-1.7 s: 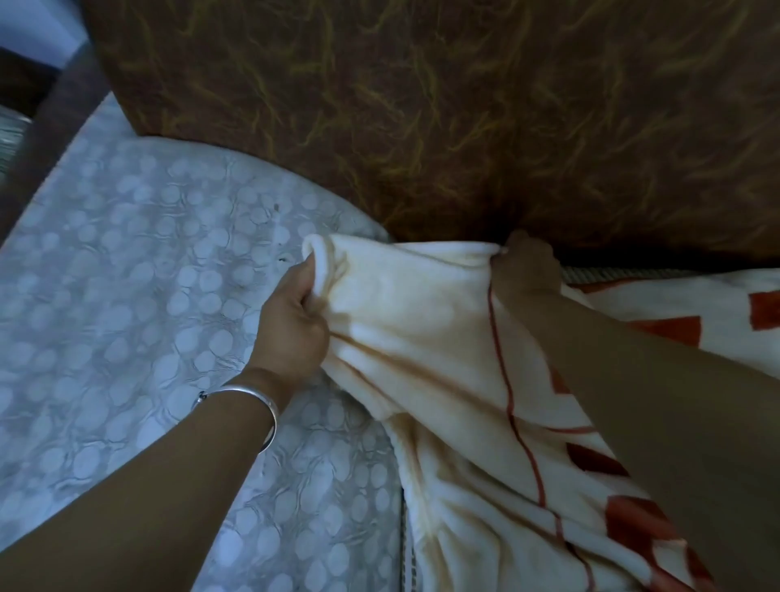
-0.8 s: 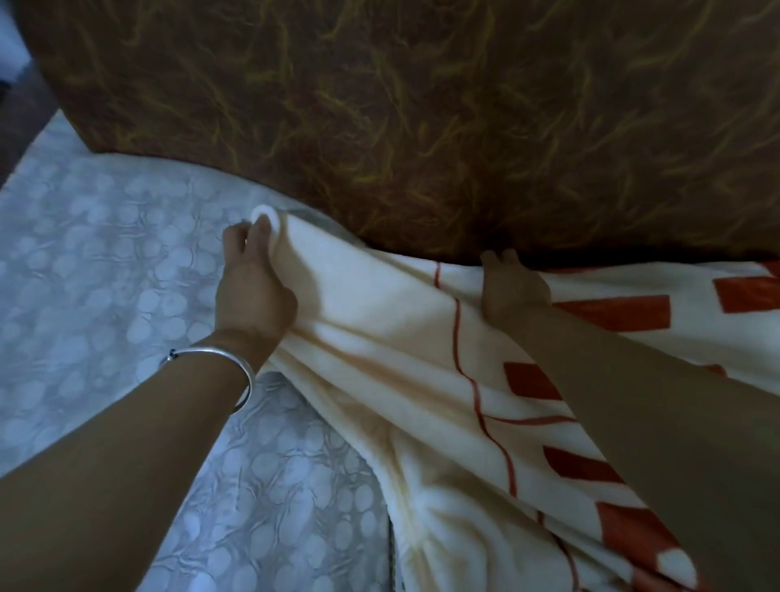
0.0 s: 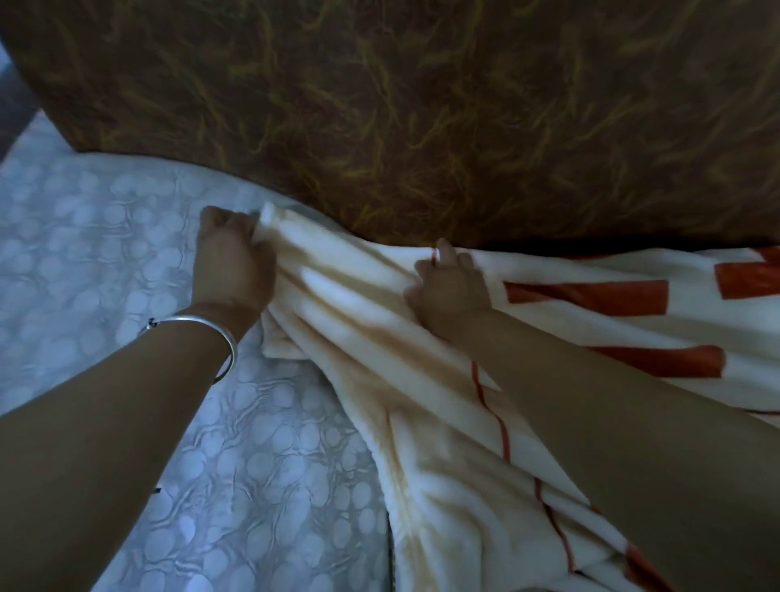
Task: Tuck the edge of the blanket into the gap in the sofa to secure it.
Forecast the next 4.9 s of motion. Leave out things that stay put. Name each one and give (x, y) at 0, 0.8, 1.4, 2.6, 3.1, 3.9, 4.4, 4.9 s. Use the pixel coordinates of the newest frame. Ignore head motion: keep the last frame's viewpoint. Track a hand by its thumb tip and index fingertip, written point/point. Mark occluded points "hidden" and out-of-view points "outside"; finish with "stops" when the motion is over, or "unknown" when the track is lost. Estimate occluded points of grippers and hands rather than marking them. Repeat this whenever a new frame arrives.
cream blanket with red print: (573, 385) (744, 417) (747, 412) outside outside outside outside outside
left hand: (256, 240)/(250, 240) (473, 279)/(491, 261) (552, 271)/(534, 254) (564, 354)/(544, 298) outside/(539, 571) outside outside outside
right hand: (412, 282)/(419, 261) (597, 280)/(587, 268) (655, 261)/(646, 254) (676, 339)/(671, 293) (600, 588)/outside outside outside outside

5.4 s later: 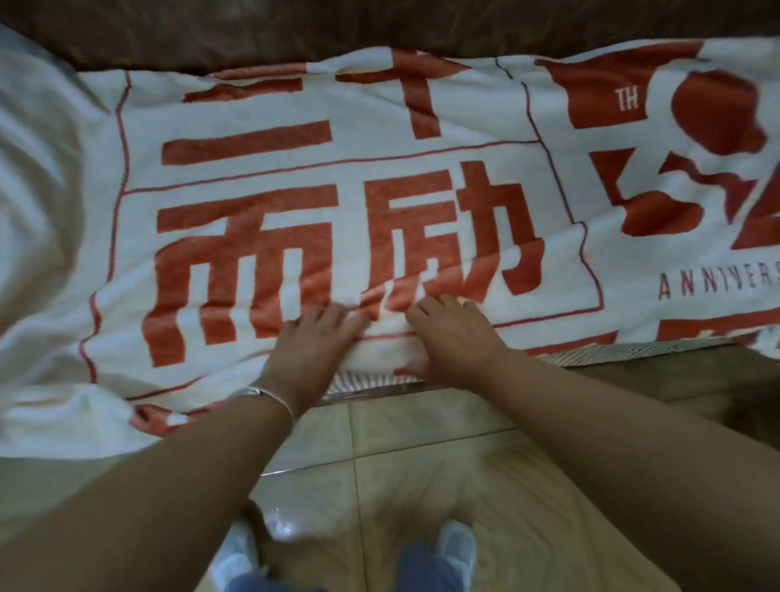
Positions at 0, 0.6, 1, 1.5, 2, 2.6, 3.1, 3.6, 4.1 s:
cream blanket with red print: (451, 226) (469, 217) (489, 211) (542, 208) (517, 226) (595, 210) (709, 181) outside outside
left hand: (326, 347)/(363, 311) (377, 313)/(383, 312) (423, 267)/(424, 252) (476, 272)/(484, 273) (493, 392)/(507, 401) (672, 278)/(657, 257) outside outside outside
right hand: (407, 358)/(408, 312) (444, 326)/(443, 324) (533, 234)/(524, 231) (587, 275)/(558, 271) (595, 402)/(576, 388) (676, 264)/(678, 242) outside outside outside

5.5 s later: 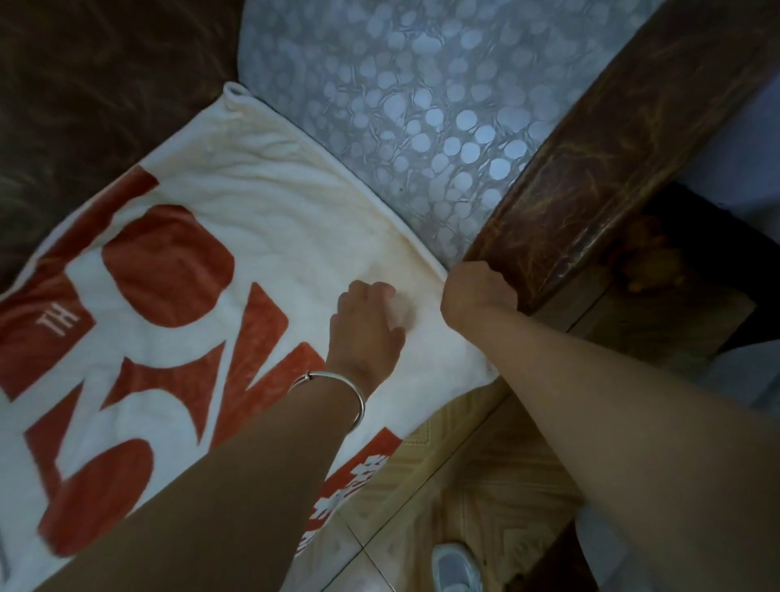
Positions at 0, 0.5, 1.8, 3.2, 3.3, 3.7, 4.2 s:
cream blanket with red print: (183, 354) (118, 397) outside outside outside outside outside
left hand: (395, 322)/(390, 291) (361, 349)/(348, 337) outside outside outside outside outside
right hand: (465, 283)/(463, 281) (376, 306)/(374, 288) outside outside outside outside outside

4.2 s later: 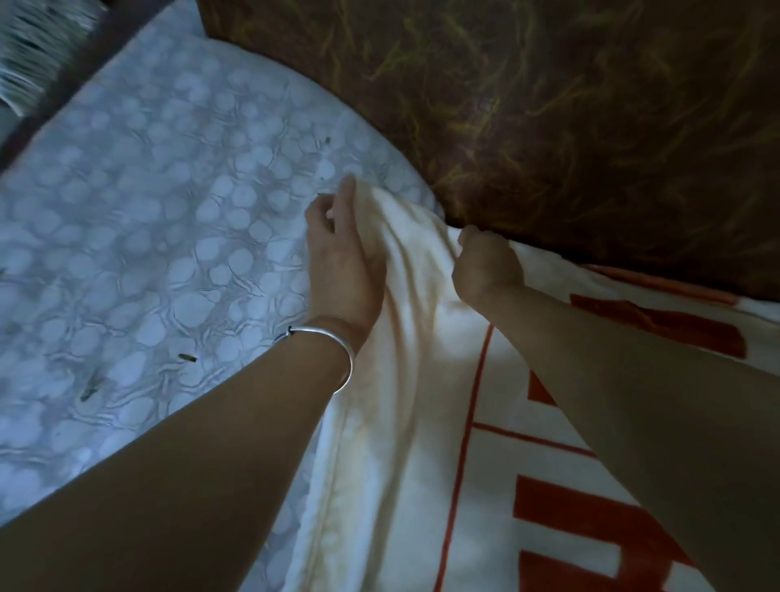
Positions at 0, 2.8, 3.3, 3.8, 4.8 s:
cream blanket with red print: (548, 452) (721, 487) (683, 480) (672, 485) (584, 448)
right hand: (466, 255)/(466, 232) (570, 231)/(551, 235) (558, 254)/(540, 259) (558, 278)/(546, 257) (468, 246)/(466, 258)

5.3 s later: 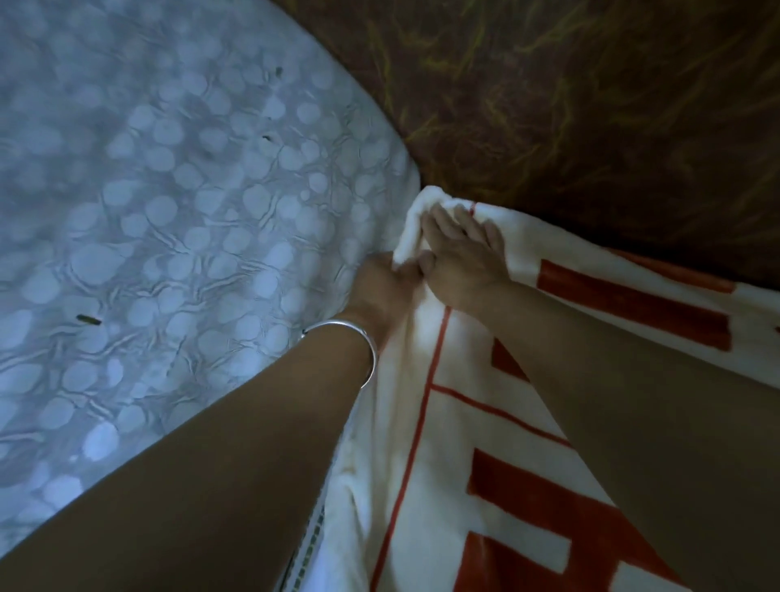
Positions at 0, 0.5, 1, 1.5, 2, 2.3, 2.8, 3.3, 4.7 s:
cream blanket with red print: (530, 439) (547, 506) outside outside outside (591, 569) outside outside (584, 576)
left hand: (420, 264)/(428, 276) (389, 375)/(389, 399) outside/(297, 546) outside outside outside outside outside outside/(349, 545)
right hand: (422, 244)/(424, 206) (400, 313)/(408, 256) (367, 407)/(339, 365) (387, 426)/(377, 387) (377, 418)/(367, 397) (391, 410)/(378, 389) (377, 402)/(365, 380) (370, 396)/(365, 376) (360, 416)/(383, 354)

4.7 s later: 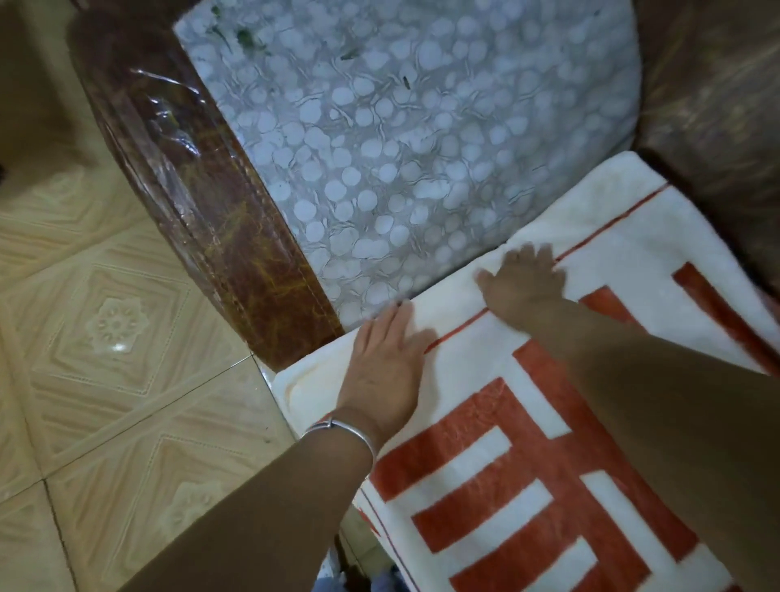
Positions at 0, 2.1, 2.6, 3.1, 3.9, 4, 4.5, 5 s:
cream blanket with red print: (585, 446) (545, 437) (537, 439) (534, 434) (613, 532) (625, 559) outside outside
left hand: (418, 343)/(436, 321) (540, 315)/(529, 272) (488, 265)/(473, 234) (498, 247)/(499, 227) (577, 316)/(582, 268) (583, 408)/(600, 352) outside unknown
right hand: (484, 265)/(519, 246) (558, 224)/(567, 197) unknown

